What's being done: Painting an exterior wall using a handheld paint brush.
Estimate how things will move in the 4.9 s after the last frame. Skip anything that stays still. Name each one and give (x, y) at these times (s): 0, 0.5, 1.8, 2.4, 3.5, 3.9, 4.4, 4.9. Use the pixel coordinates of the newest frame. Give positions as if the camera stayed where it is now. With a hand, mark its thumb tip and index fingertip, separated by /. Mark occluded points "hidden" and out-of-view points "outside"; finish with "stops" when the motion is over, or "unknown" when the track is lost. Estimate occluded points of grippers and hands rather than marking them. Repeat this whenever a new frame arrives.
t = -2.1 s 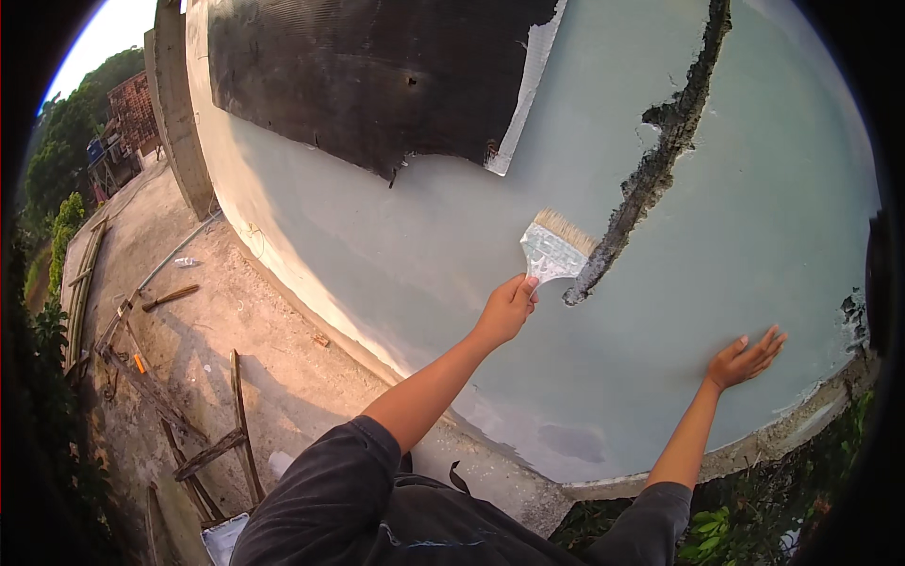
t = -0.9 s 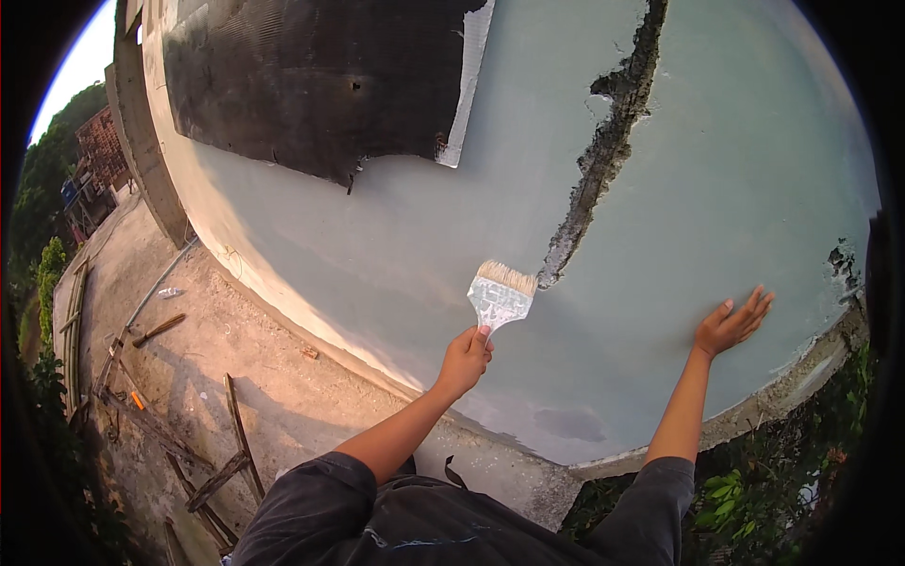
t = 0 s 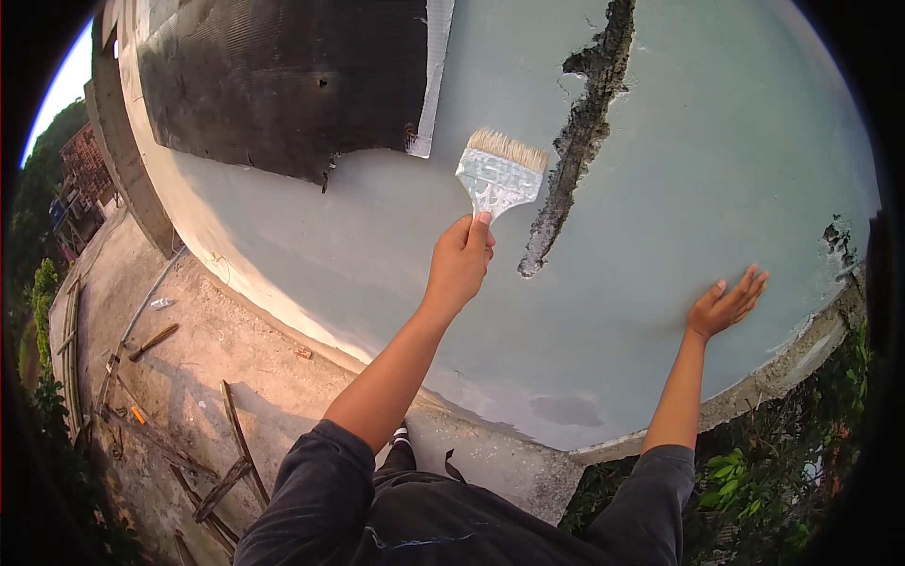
wide white paint brush: (496, 181) (490, 159) (476, 186) (491, 163) (483, 172) (492, 176) (505, 163) (508, 145)
left hand: (487, 209)/(489, 243) (475, 189)/(480, 225) (460, 211)/(463, 240) (471, 204)/(473, 222) (472, 219)/(480, 236) (482, 214)/(489, 234) (494, 207)/(497, 228) (495, 190)/(500, 211)

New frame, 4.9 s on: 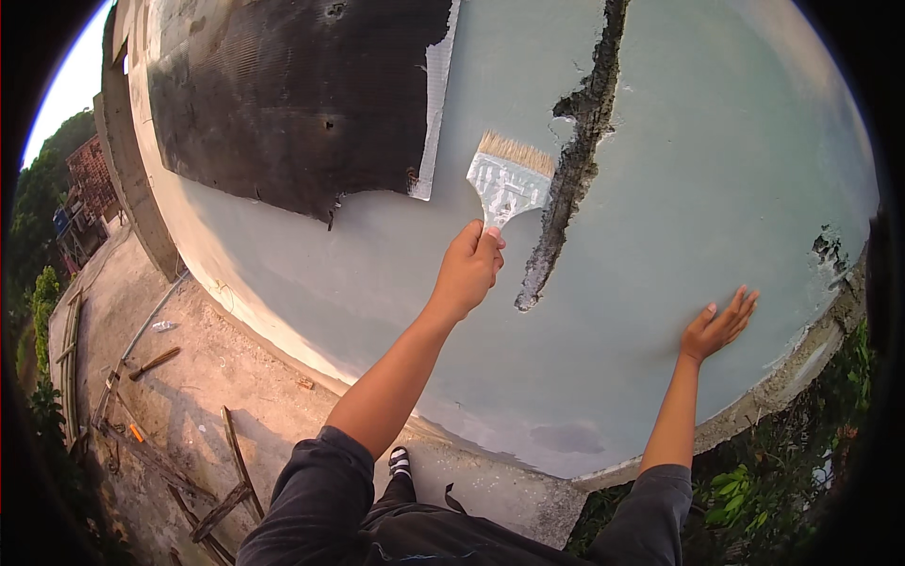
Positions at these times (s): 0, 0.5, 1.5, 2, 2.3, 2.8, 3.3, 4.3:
wide white paint brush: (506, 187) (510, 205) (513, 231) (490, 277) (500, 260) (498, 238) (493, 273) (484, 307)
left hand: (494, 230)/(499, 250) (497, 251)/(495, 272) (499, 268)/(500, 291) (483, 305)/(484, 327) (489, 295)/(492, 313) (489, 275)/(495, 296) (483, 309)/(486, 326) (473, 332)/(472, 348)

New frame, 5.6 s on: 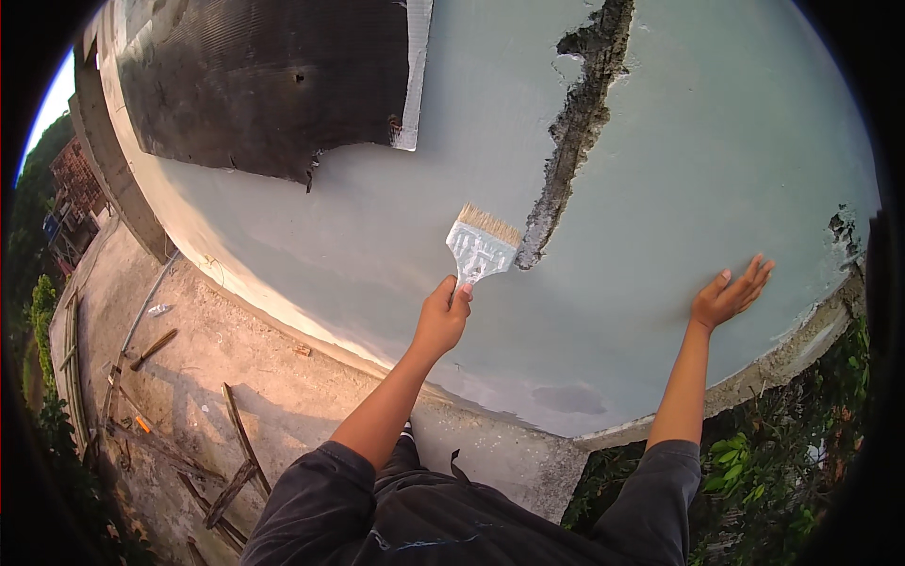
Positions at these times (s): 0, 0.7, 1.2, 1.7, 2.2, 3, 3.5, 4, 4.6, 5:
wide white paint brush: (478, 253) (470, 280) (480, 271) (477, 272) (466, 258) (451, 305) (471, 268) (460, 308) (451, 319) (454, 311)
left hand: (467, 287)/(463, 304) (461, 307)/(460, 324) (470, 307)/(465, 321) (467, 309)/(457, 321) (455, 296)/(456, 316) (444, 329)/(445, 345) (463, 301)/(464, 320) (452, 336)/(452, 352) (445, 342)/(447, 358) (450, 334)/(452, 352)

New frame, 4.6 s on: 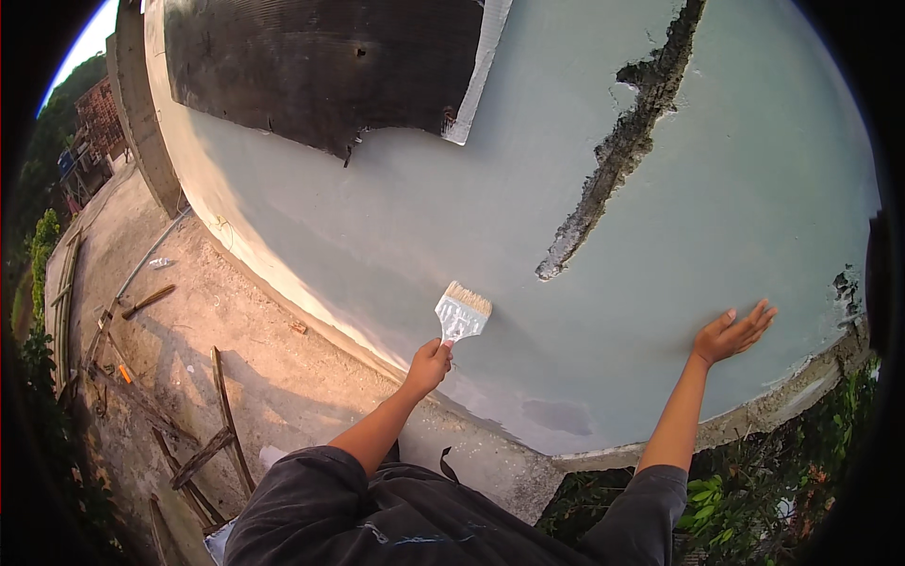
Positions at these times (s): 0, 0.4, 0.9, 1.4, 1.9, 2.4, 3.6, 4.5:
wide white paint brush: (458, 317) (463, 310) (476, 299) (487, 250) (481, 310) (493, 274) (440, 286) (415, 335)
left hand: (449, 339)/(448, 355) (455, 332)/(454, 350) (465, 323)/(462, 340) (474, 283)/(470, 305) (470, 333)/(465, 350) (481, 304)/(477, 322) (431, 308)/(427, 326) (400, 357)/(399, 371)

